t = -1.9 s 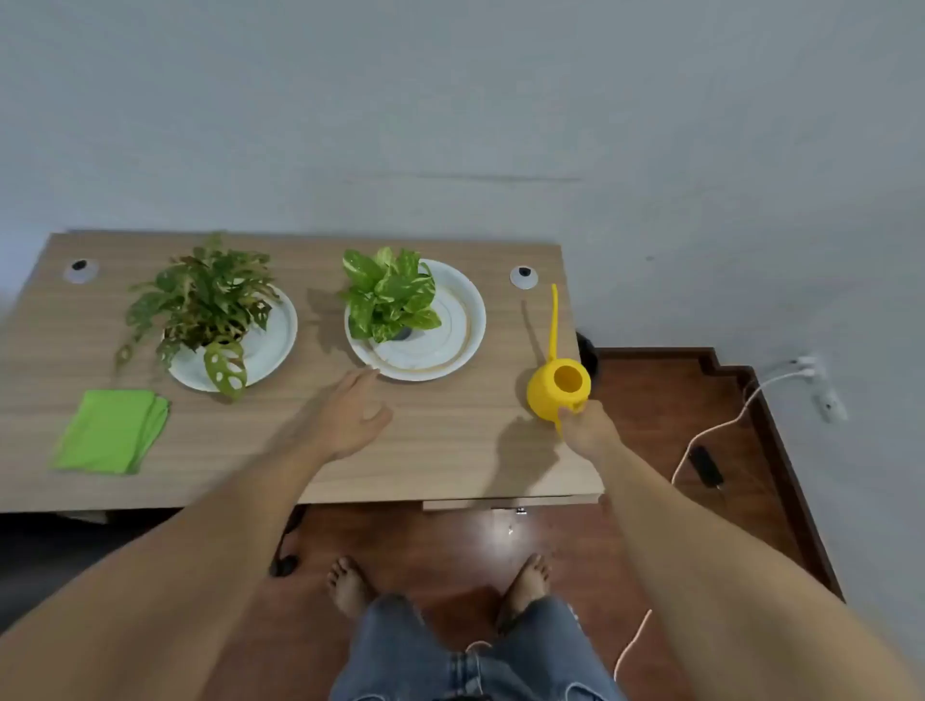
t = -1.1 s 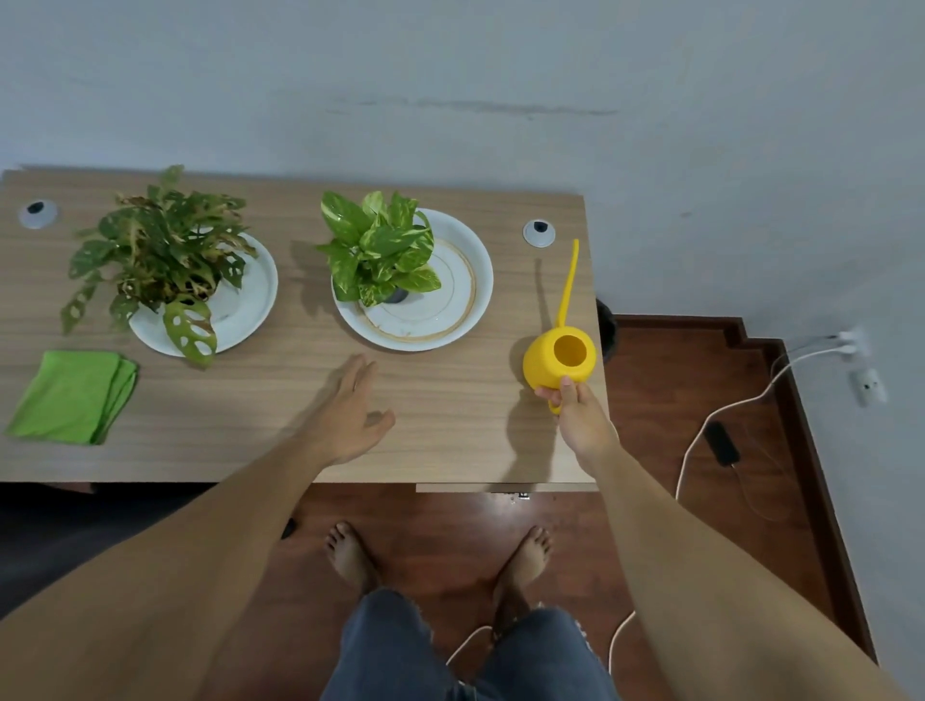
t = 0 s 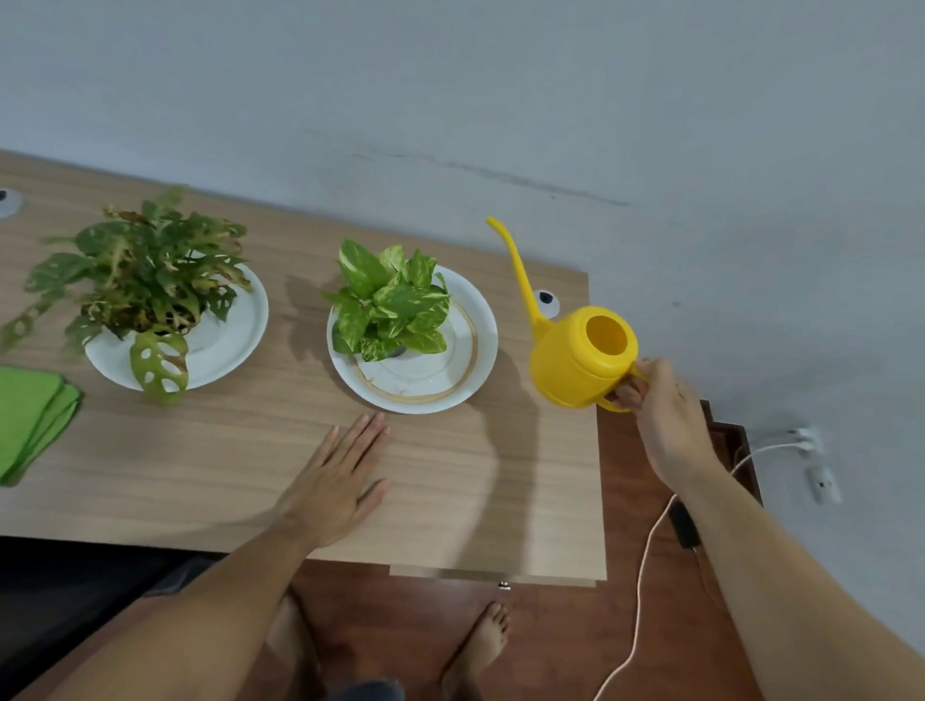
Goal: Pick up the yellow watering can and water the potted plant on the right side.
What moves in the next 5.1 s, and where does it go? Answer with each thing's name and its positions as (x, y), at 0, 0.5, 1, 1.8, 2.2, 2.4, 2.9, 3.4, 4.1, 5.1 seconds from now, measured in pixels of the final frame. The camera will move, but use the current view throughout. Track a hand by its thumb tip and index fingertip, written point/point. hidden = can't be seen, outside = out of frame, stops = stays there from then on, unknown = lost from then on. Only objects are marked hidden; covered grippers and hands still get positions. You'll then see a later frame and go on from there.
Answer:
yellow watering can: (582, 357) (561, 321) (569, 300) (562, 280) (559, 279) (575, 283) (581, 263) (547, 268) (551, 299) (421, 305)
left hand: (383, 479)/(380, 424) (379, 477)/(385, 423) (354, 471)/(347, 415) (346, 474)/(335, 415) (344, 475)/(335, 415) (345, 474)/(335, 415) (344, 476)/(334, 416) (344, 474)/(334, 414) (344, 475)/(334, 415) (286, 473)/(290, 417)
right hand: (646, 366)/(643, 398) (612, 297)/(604, 327) (616, 267)/(630, 304) (609, 244)/(633, 272) (604, 237)/(633, 265) (620, 239)/(647, 270) (630, 223)/(648, 256) (589, 223)/(617, 255) (603, 270)/(595, 286) (479, 275)/(493, 320)

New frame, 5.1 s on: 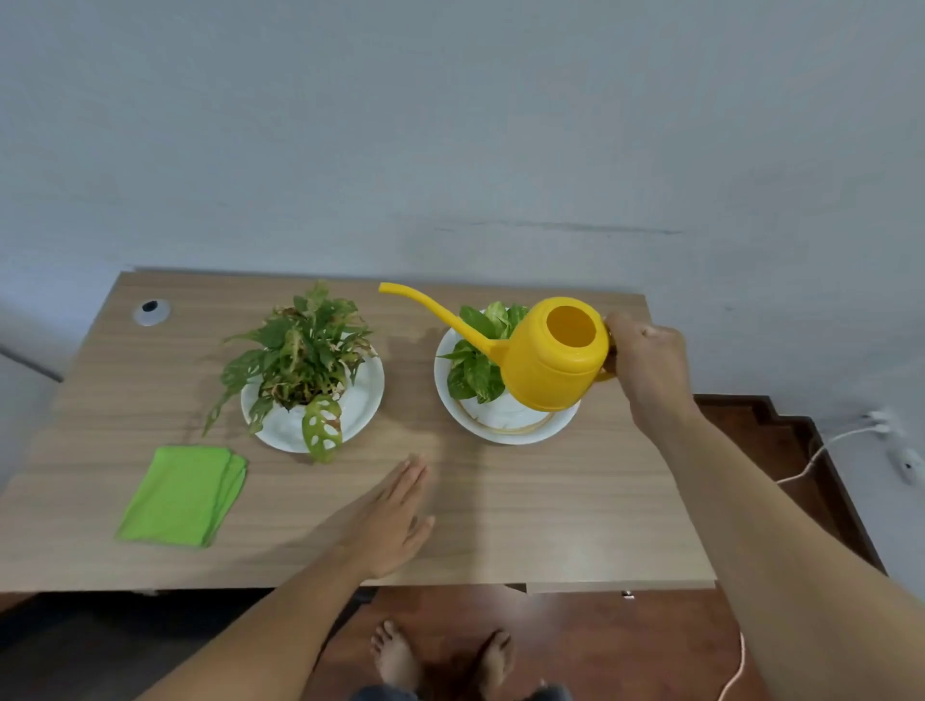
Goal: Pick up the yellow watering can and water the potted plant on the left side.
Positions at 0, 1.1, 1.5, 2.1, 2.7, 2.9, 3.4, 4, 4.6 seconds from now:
yellow watering can: (554, 354) (469, 389) (459, 387) (474, 377) (451, 355) (453, 358) (485, 357) (458, 347) (518, 378)
left hand: (432, 510)/(423, 460) (309, 533)/(322, 481) (316, 530)/(334, 481) stops
right hand: (603, 324)/(618, 358) (512, 361)/(519, 403) (501, 359)/(503, 396) (507, 341)/(529, 384) (478, 314)/(509, 349) (478, 315)/(508, 349) (514, 317)/(542, 353) (483, 309)/(512, 343) (550, 339)/(575, 376)

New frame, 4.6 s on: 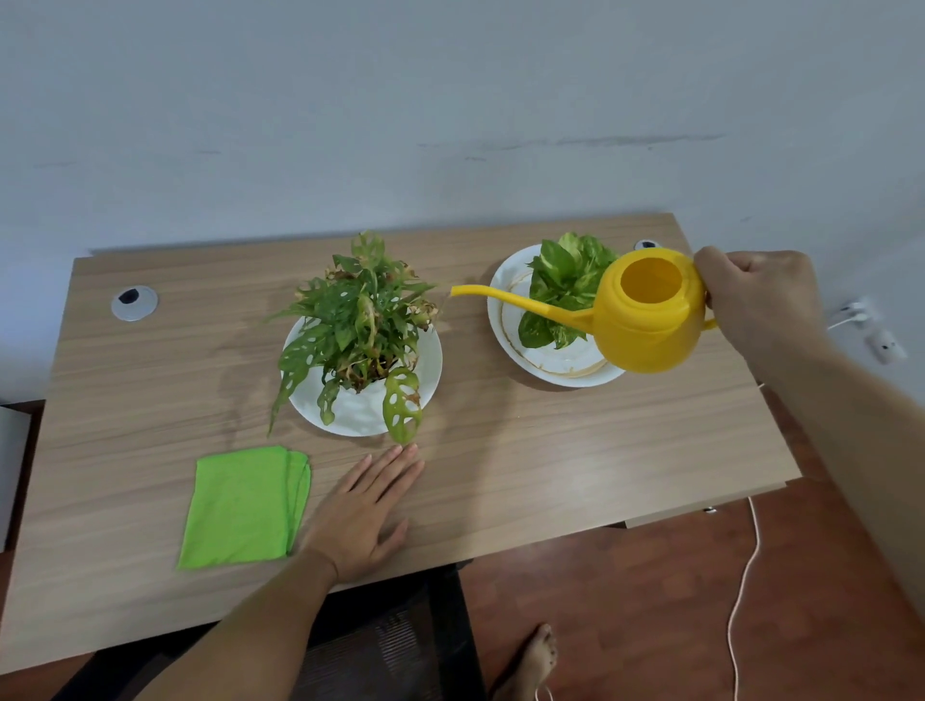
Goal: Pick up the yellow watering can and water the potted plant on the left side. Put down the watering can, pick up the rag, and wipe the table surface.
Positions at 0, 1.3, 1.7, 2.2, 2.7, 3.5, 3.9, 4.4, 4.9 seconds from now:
yellow watering can: (647, 311) (623, 333) (620, 357) (695, 360) (731, 373) (716, 390) stops
left hand: (408, 515)/(416, 457) (404, 517)/(416, 456) (417, 515)/(416, 455) (515, 477)/(493, 423) (625, 459)/(604, 415) (629, 460)/(603, 416) (618, 457)/(601, 413) (509, 490)/(489, 444) (306, 540)/(282, 499)
right hand: (707, 258)/(736, 297) (681, 300)/(703, 342) (698, 347)/(684, 377) (801, 352)/(778, 362) (829, 364)/(803, 367) (786, 409)/(760, 427) (786, 422)/(755, 427) (713, 441)/(698, 440) (515, 450)/(511, 449)

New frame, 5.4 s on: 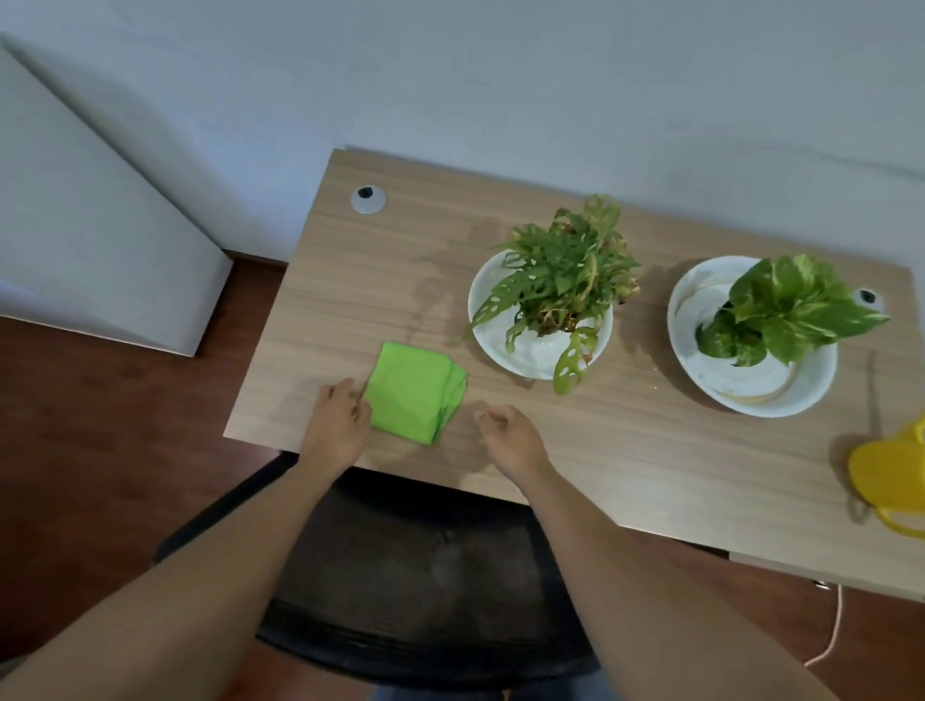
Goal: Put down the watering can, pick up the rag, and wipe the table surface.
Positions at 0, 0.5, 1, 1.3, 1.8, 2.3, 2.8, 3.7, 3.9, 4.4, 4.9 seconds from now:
green rag: (415, 392) (416, 394) (465, 389) (466, 389) (441, 334) (529, 420) (567, 413) (604, 437) (647, 412) (624, 425) (636, 351)
left hand: (360, 407)/(352, 394) (379, 403)/(369, 402) (400, 378)/(395, 347) (399, 373)/(392, 334) (396, 371)/(391, 333) (396, 373)/(390, 332) (446, 406)/(445, 365) (540, 422)/(534, 376) stops
right hand: (477, 413)/(483, 417) (435, 410)/(445, 421) (481, 407)/(498, 399) (433, 394)/(436, 350) (420, 339)/(428, 300) (496, 424)/(502, 378) (539, 405)/(560, 375) (582, 442)/(592, 397) (623, 414)/(639, 373) (598, 426)/(613, 385) (612, 346)/(634, 317)

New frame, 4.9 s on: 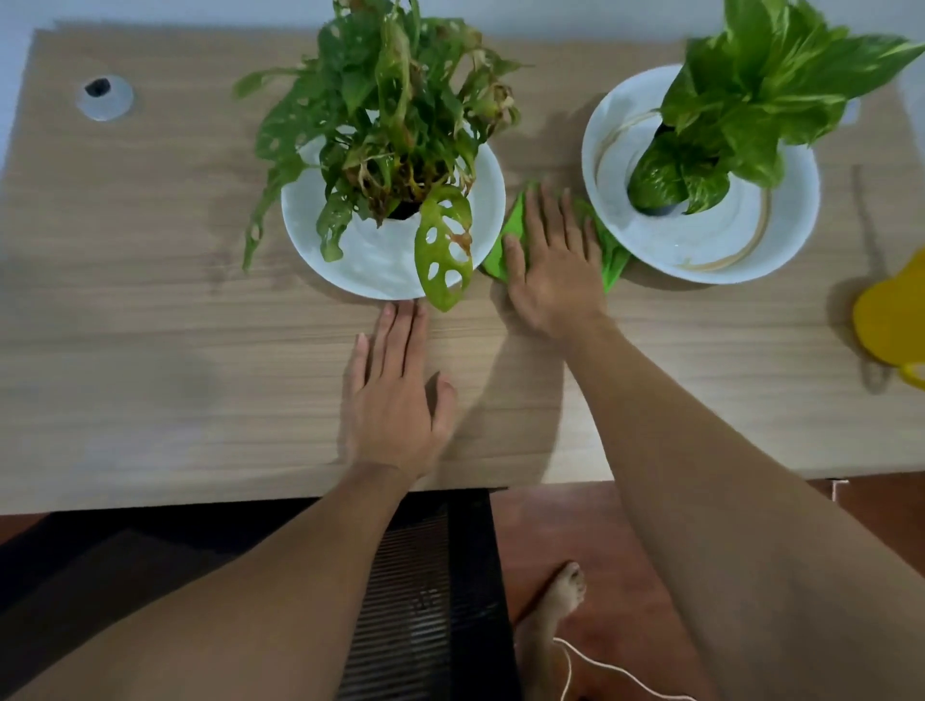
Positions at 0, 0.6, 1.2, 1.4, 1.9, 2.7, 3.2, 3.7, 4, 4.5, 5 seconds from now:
green rag: (556, 240) (554, 217) (540, 345) (529, 324) (500, 348) (556, 214) (549, 319) (551, 258) (653, 354) (740, 349) (802, 329)
left hand: (437, 375)/(411, 303) (432, 373)/(411, 303) (433, 373)/(414, 305) (425, 371)/(411, 304) (423, 367)/(416, 307) (423, 373)/(417, 305) (422, 371)/(416, 304) (424, 370)/(418, 303) (428, 383)/(431, 311) (598, 344)/(579, 278) (596, 340)/(584, 271)
right hand: (515, 235)/(538, 186) (509, 218)/(526, 164) (491, 354)/(509, 291) (483, 330)/(505, 271) (455, 361)/(450, 305) (506, 215)/(530, 163) (499, 330)/(522, 269) (504, 264)/(527, 208) (607, 359)/(636, 300) (691, 351)/(724, 296) (769, 319)/(796, 272)

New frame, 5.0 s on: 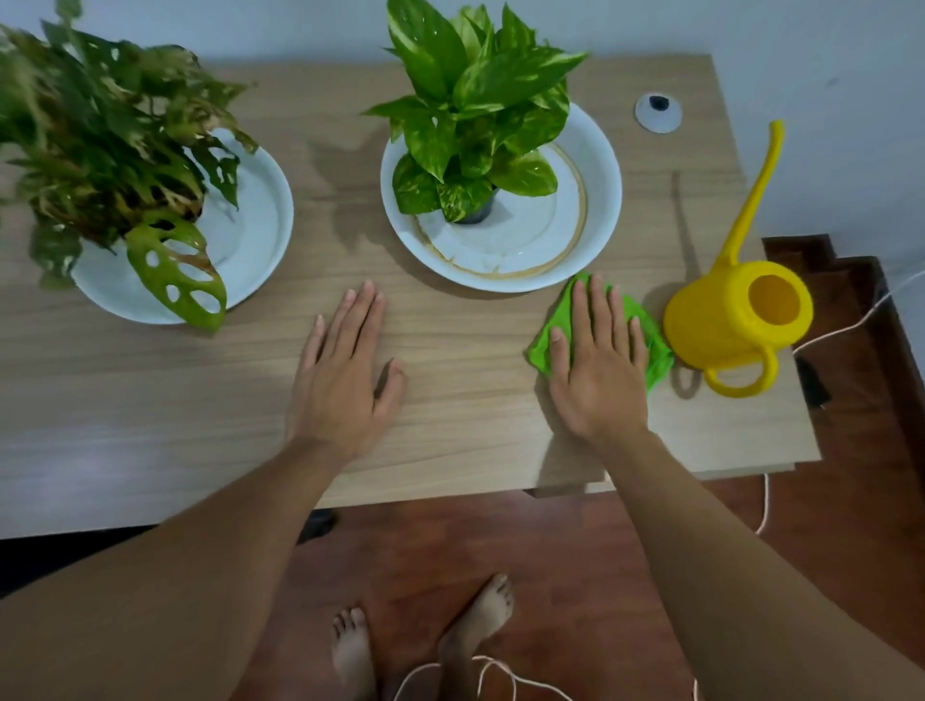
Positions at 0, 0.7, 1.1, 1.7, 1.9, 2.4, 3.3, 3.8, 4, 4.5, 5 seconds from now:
green rag: (598, 337) (521, 356) (484, 358) (595, 334) (564, 363) (541, 364) (359, 278) (325, 330) (305, 374) (195, 381) (50, 373)
left hand: (390, 357)/(372, 289) (388, 357)/(373, 290) (387, 358)/(376, 292) (387, 355)/(374, 289) (387, 356)/(373, 289) (385, 356)/(367, 291) (215, 402)/(202, 333) (198, 401)/(190, 333) (142, 406)/(142, 342) outside outside
right hand: (565, 328)/(592, 280) (476, 375)/(471, 313) (441, 381)/(430, 318) (552, 321)/(580, 275) (516, 369)/(535, 310) (493, 362)/(523, 306) (309, 288)/(313, 232) (274, 343)/(284, 281) (259, 394)/(258, 330) (148, 410)/(139, 344) outside

